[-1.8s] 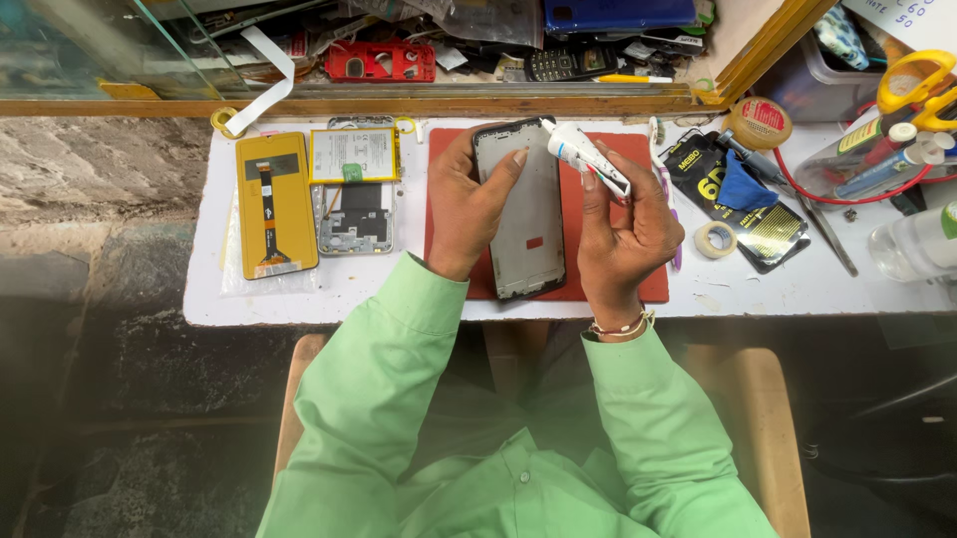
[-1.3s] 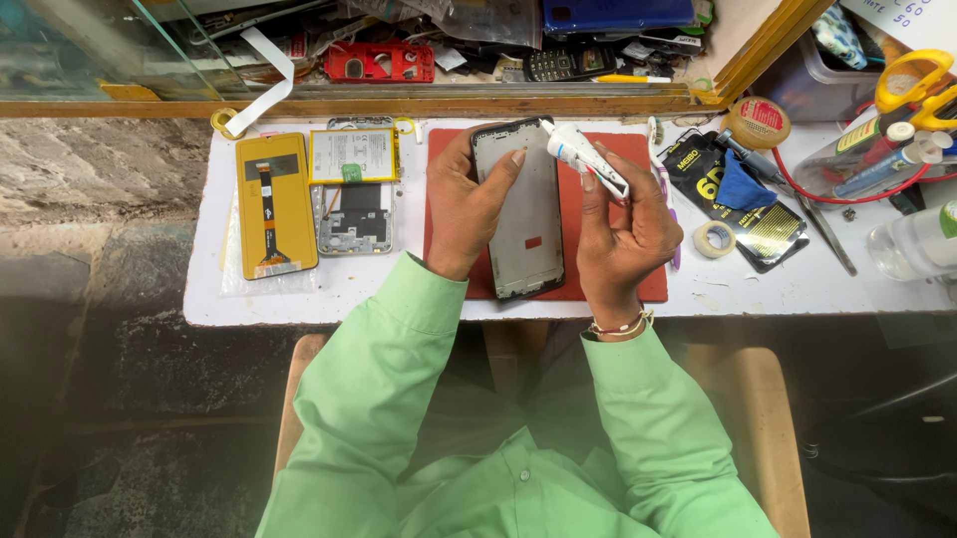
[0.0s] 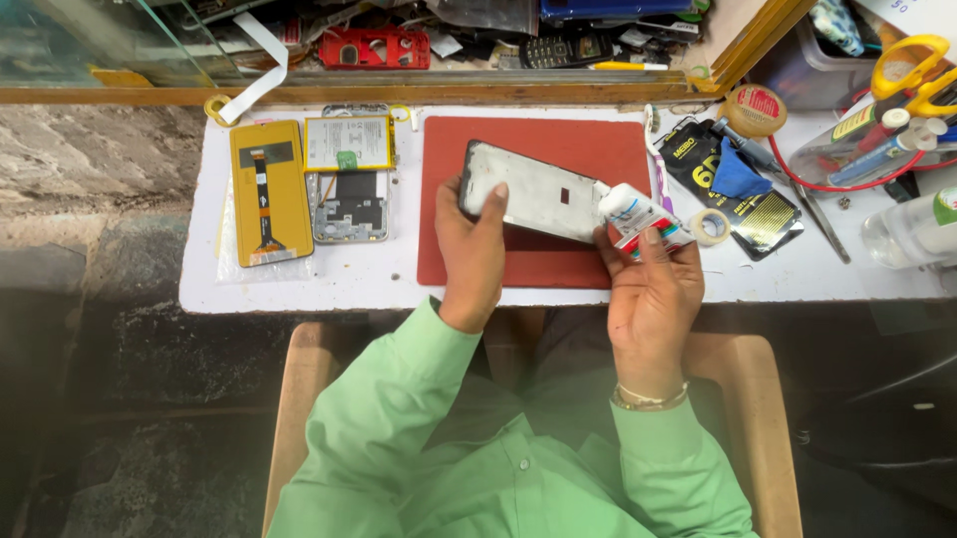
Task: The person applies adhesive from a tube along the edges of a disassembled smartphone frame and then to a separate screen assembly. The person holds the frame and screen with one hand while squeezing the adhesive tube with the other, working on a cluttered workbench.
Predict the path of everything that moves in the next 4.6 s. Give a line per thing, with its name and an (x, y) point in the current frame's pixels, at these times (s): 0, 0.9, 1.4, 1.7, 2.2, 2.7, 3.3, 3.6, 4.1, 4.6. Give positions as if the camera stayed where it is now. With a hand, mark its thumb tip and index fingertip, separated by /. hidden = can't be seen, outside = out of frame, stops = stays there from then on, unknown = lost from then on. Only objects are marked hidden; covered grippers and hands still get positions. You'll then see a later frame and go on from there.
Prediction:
grey smartphone frame with black rim: (538, 194) (553, 219) (561, 225) (563, 225) (564, 225) (564, 225) (562, 225) (562, 224) (568, 217) (556, 222)
white adhesive tube: (643, 218) (556, 215) (522, 215) (519, 213) (519, 212) (524, 210) (517, 211) (521, 210) (600, 206) (550, 240)
left hand: (502, 186)/(481, 171) (520, 259)/(515, 223) (516, 268)/(521, 234) (514, 267)/(520, 234) (515, 265)/(522, 232) (514, 268)/(522, 231) (510, 267)/(521, 232) (514, 268)/(522, 232) (519, 238)/(460, 193) (505, 227)/(499, 206)
right hand: (652, 231)/(664, 209) (562, 230)/(574, 208) (528, 223)/(538, 205) (525, 220)/(534, 202) (523, 220)/(534, 201) (530, 217)/(539, 200) (525, 218)/(535, 200) (528, 217)/(537, 200) (602, 221)/(617, 202) (554, 254)/(576, 235)

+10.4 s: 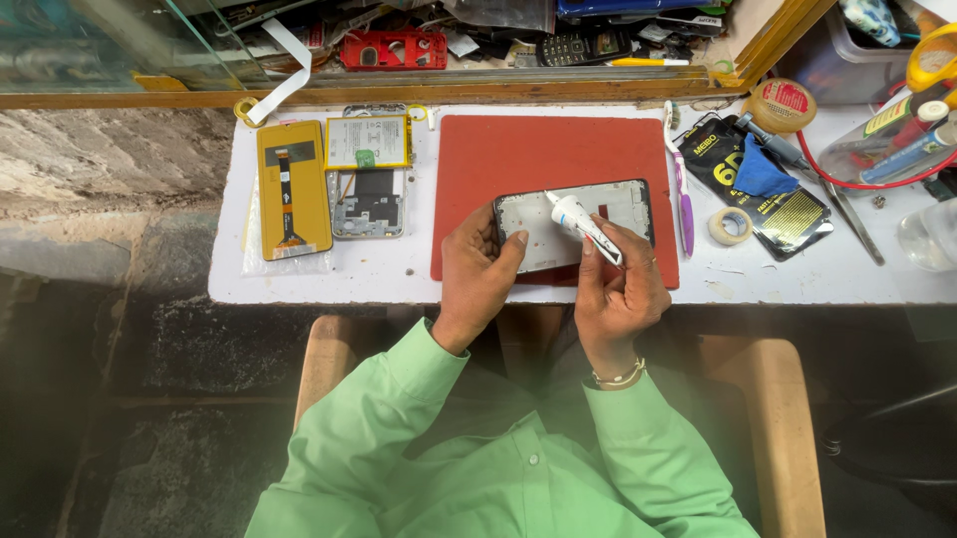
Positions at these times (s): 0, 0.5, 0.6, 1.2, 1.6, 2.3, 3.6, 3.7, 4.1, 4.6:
grey smartphone frame with black rim: (574, 226) (574, 226) (574, 226) (573, 226) (573, 225) (573, 225) (543, 226) stops
white adhesive tube: (585, 227) (592, 226) (590, 226) (596, 225) (603, 224) (605, 224) (591, 229) stops
left hand: (524, 233)/(521, 199) (523, 233)/(520, 199) (524, 234)/(520, 200) (522, 234)/(519, 199) (523, 233)/(520, 200) (522, 234)/(517, 197) (490, 234)/(483, 198) stops
right hand: (589, 241)/(607, 224) (599, 239)/(613, 222) (595, 239)/(612, 222) (601, 236)/(617, 221) (610, 237)/(626, 220) (608, 234)/(627, 218) (596, 244)/(613, 227) (594, 241)/(610, 223) (587, 239)/(603, 220) (594, 235)/(611, 217)

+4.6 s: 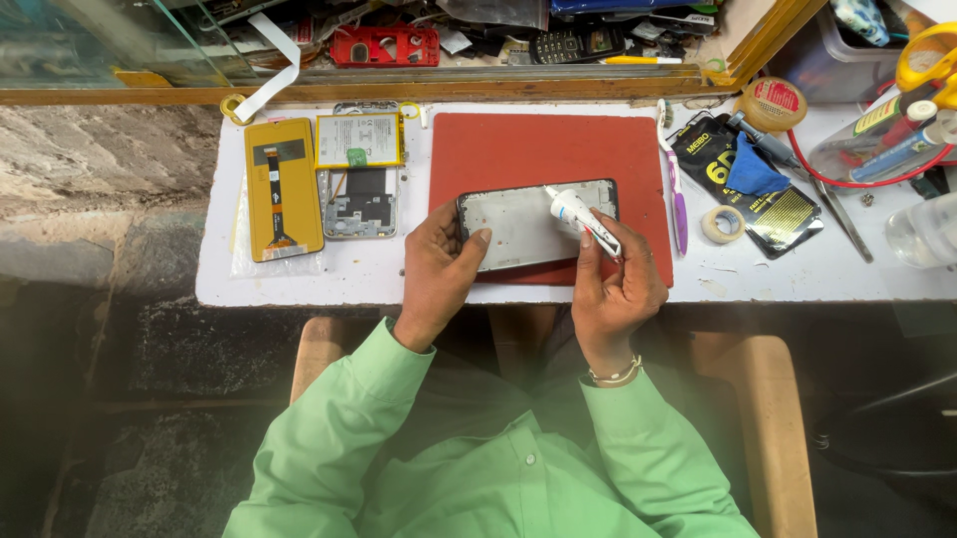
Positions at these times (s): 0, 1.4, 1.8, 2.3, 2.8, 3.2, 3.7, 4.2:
white adhesive tube: (583, 221) (600, 218) (605, 219) (609, 217) (601, 218) (611, 218) (613, 215) (626, 213)
right hand: (588, 233)/(605, 215) (603, 231)/(619, 214) (607, 231)/(624, 214) (613, 227)/(629, 213) (605, 230)/(621, 213) (615, 229)/(632, 213) (616, 227)/(635, 212) (628, 226)/(646, 212)

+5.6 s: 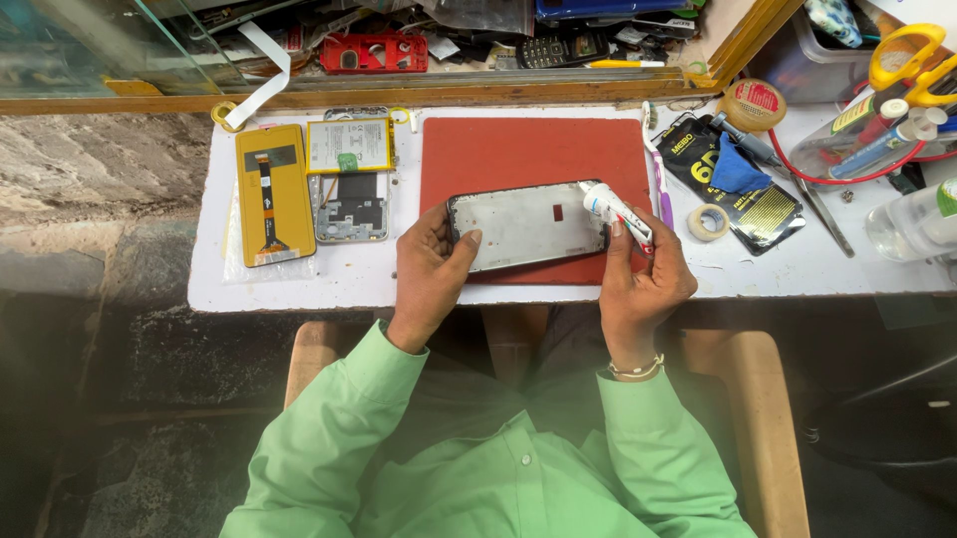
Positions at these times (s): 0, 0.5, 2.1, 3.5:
white adhesive tube: (616, 212) (621, 213) (633, 211) (673, 239)
right hand: (619, 224)/(638, 211) (623, 224)/(641, 210) (634, 222)/(652, 207) (674, 246)/(694, 232)

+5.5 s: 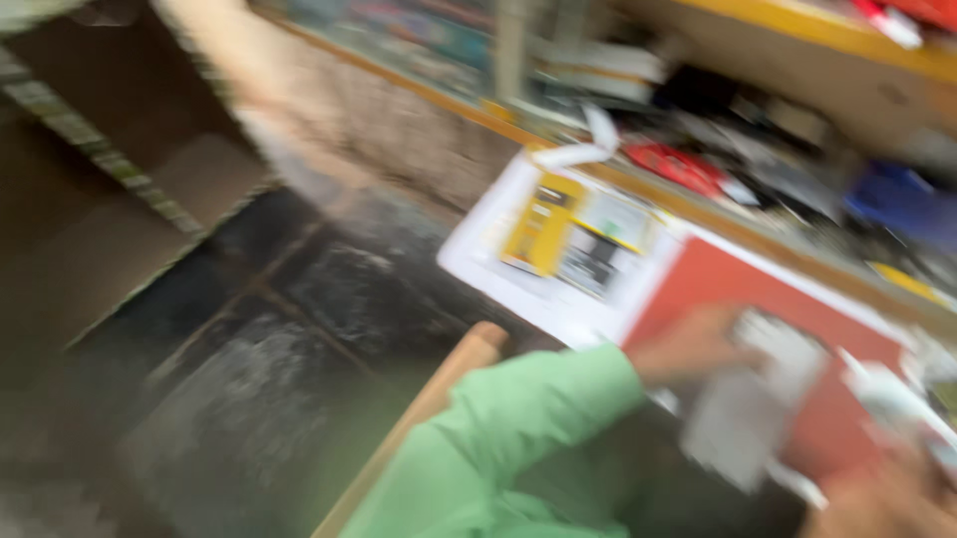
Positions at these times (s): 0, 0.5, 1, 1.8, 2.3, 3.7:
grey smartphone frame with black rim: (755, 399) (728, 397) stops
white adhesive tube: hidden (796, 370) (777, 362) stops
left hand: (778, 361)/(779, 313) (743, 357)/(757, 335) (739, 357)/(755, 337) (739, 356)/(754, 336) stops

